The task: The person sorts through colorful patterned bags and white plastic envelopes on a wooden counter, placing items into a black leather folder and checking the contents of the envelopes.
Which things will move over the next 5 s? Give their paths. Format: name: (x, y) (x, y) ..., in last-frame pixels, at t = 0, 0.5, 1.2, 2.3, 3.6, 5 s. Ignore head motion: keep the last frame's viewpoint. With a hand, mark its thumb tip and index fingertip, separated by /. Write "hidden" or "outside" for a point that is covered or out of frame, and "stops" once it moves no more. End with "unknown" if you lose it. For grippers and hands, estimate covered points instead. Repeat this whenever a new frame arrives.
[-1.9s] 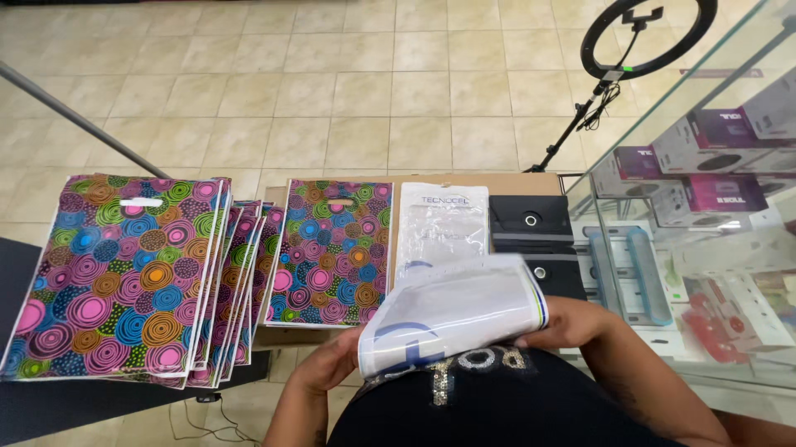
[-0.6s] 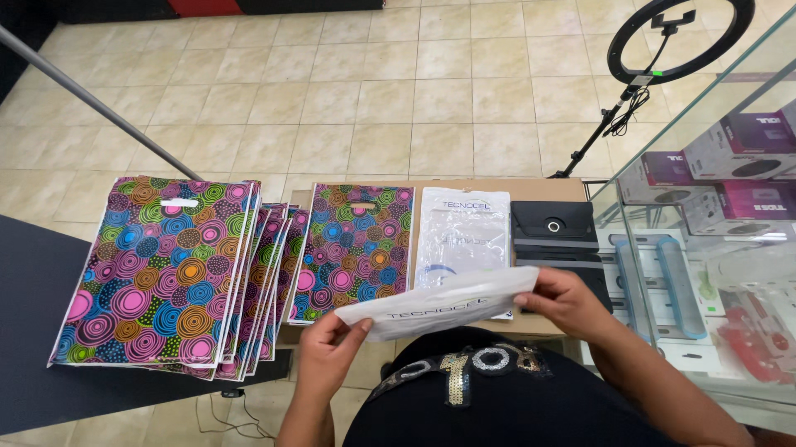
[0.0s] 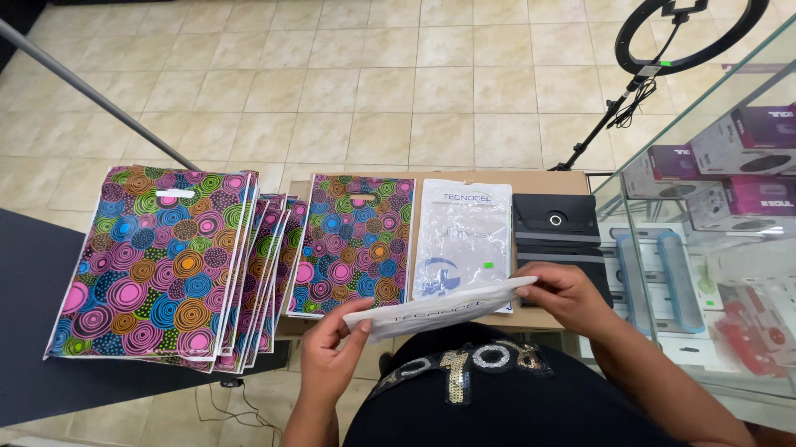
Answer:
white Tecnocel plastic envelope: (440, 313) (448, 316) (438, 322) (451, 314) (478, 270) (468, 243)
left hand: (368, 323)/(369, 307) (374, 323)/(377, 311) (379, 326)/(378, 317) (420, 318)/(416, 320) (406, 303)/(406, 293) (410, 301)/(406, 292)
right hand: (519, 293)/(510, 289) (513, 299)/(509, 299) (504, 318)/(493, 291) (480, 313)/(476, 298) (546, 242)/(551, 221) (550, 317)/(552, 288)

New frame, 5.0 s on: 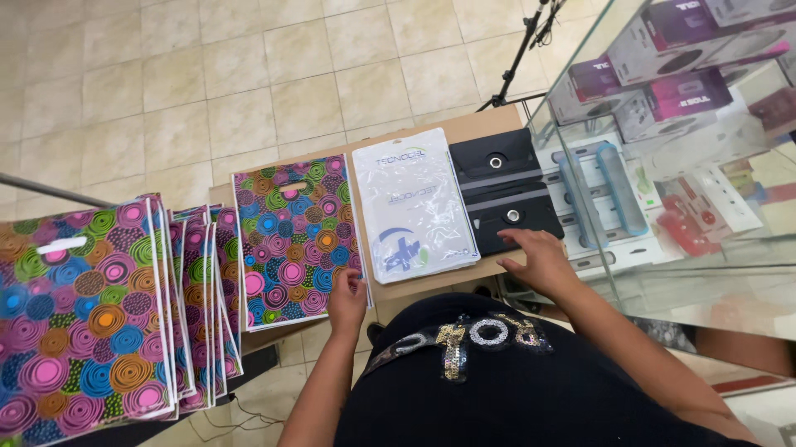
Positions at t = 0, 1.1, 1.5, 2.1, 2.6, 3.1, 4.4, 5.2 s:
colorful circle-patterned bag: (72, 325) (74, 332) (98, 357) (86, 350) (193, 297) (257, 286) (337, 250) (261, 244)
left hand: (364, 282)/(358, 274) (130, 398)/(129, 412) (96, 438)/(111, 429) (108, 421)/(79, 428) (155, 403)/(113, 390) (210, 373)/(177, 357) (254, 321)/(237, 304) (240, 295)/(241, 290)
right hand: (501, 264)/(498, 234) (410, 281)/(400, 262) (409, 275)/(400, 256) (399, 275)/(389, 266) (375, 235)/(365, 225) (401, 227)/(391, 230) (471, 214)/(453, 208) (553, 177)/(544, 159)

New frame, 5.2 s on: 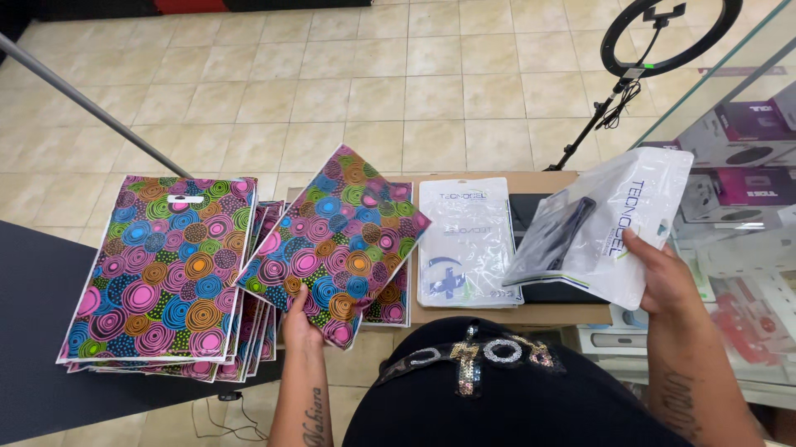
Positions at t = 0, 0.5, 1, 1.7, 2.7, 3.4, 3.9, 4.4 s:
colorful circle-patterned bag: (333, 245) (353, 254) (355, 249) (355, 250) (359, 244) (355, 248) (346, 254) (346, 254)
white Tecnocel plastic envelope: (597, 228) (607, 237) (596, 241) (591, 252) (580, 262) (561, 263) (507, 319) (459, 254)
blue tablet case: (562, 236) (564, 245) (552, 251) (548, 266) (540, 278) (520, 282) hidden hidden
left hand: (306, 284)/(304, 282) (353, 303)/(349, 304) (373, 311)/(362, 338) (376, 305)/(341, 284) (332, 298)/(316, 283) (355, 307)/(308, 283) (369, 279)/(370, 272) (439, 288)/(438, 299)
right hand: (627, 234)/(618, 218) (636, 247)/(627, 229) (627, 253)/(619, 238) (619, 268)/(612, 253) (601, 278)/(594, 276) (579, 287)/(574, 289) (554, 340)/(565, 346) (474, 283)/(482, 284)

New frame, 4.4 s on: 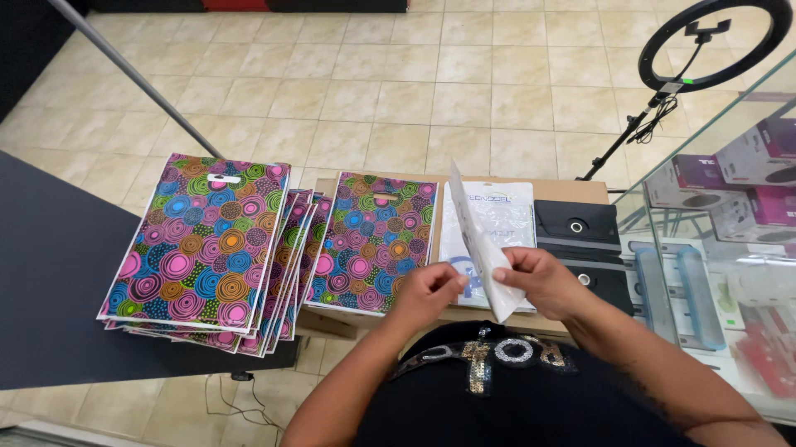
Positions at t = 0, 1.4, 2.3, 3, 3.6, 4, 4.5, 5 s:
white Tecnocel plastic envelope: (483, 248) (459, 265) (455, 278) (475, 280) (336, 234) (333, 260) (341, 261) (349, 262)
blue tablet case: hidden (448, 270) (426, 285) (476, 285) (592, 233) (578, 221) stops
left hand: (461, 277)/(459, 288) (444, 288)/(445, 312) (497, 324)/(479, 345) (395, 284)/(392, 267) (303, 281)/(285, 267) (303, 304)/(279, 285) unknown
right hand: (495, 277)/(503, 279) (493, 291)/(498, 304) (452, 284)/(461, 254) (524, 255)/(517, 233) (637, 225)/(640, 219) (611, 215)/(631, 196) (532, 251)/(562, 221) (538, 241)/(577, 214)

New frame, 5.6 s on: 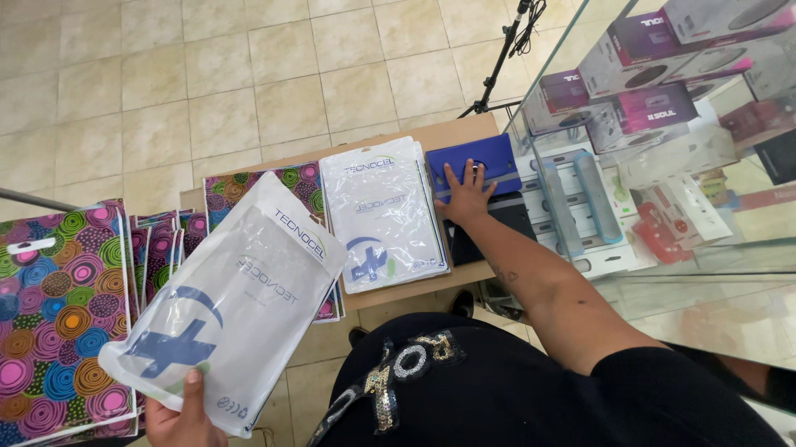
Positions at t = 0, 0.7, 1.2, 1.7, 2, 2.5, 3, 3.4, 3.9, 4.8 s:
white Tecnocel plastic envelope: (230, 308) (262, 231) (346, 288) (351, 271) (349, 300) (339, 319) (350, 332) (340, 344) (330, 357) (342, 352)
left hand: (195, 367)/(169, 360) (288, 338)/(286, 317) outside/(288, 399) (295, 426)/(294, 411) outside/(293, 405) (265, 432)/(265, 392) (264, 398)/(272, 372) (269, 396)/(274, 377) (263, 398)/(270, 390) (315, 373)/(314, 373)
right hand: (435, 202)/(446, 163) (344, 303)/(332, 288) (430, 290)/(436, 287) (406, 295)/(397, 286) (403, 299)/(386, 288) (401, 307)/(381, 298) (419, 289)/(406, 286) (418, 288)/(410, 281) (403, 312)/(391, 308) (380, 330)/(366, 327)

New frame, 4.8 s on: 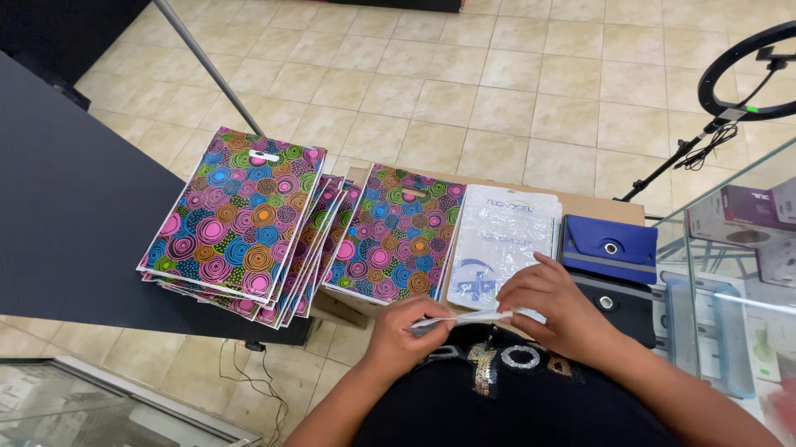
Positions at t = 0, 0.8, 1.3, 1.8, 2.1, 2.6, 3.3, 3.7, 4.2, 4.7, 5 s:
white Tecnocel plastic envelope: (470, 319) (489, 310) (480, 255) (503, 238) (505, 257) stops
colorful circle-patterned bag: (234, 214) (234, 214) (234, 214) (234, 214) (234, 214) (234, 214) (234, 214) (233, 218) (212, 249) (221, 263) (249, 265)
left hand: (449, 320)/(450, 318) (470, 323)/(468, 302) (413, 275)/(416, 273) (466, 265)/(460, 262) (468, 279)/(460, 280) (454, 303)/(452, 294) (233, 311)/(231, 305) (208, 286)/(211, 292) (173, 310)/(180, 305) (213, 318)/(198, 315) (214, 326)/(193, 309)
right hand: (507, 318)/(500, 308) (519, 303)/(521, 297) (617, 272)/(628, 254) (662, 339)/(663, 330) (671, 355)/(669, 346) (613, 332)/(609, 326) (442, 305)/(436, 297) (392, 315)/(389, 307) (369, 320)/(365, 313) (355, 315)/(349, 306) (351, 264)/(350, 233)

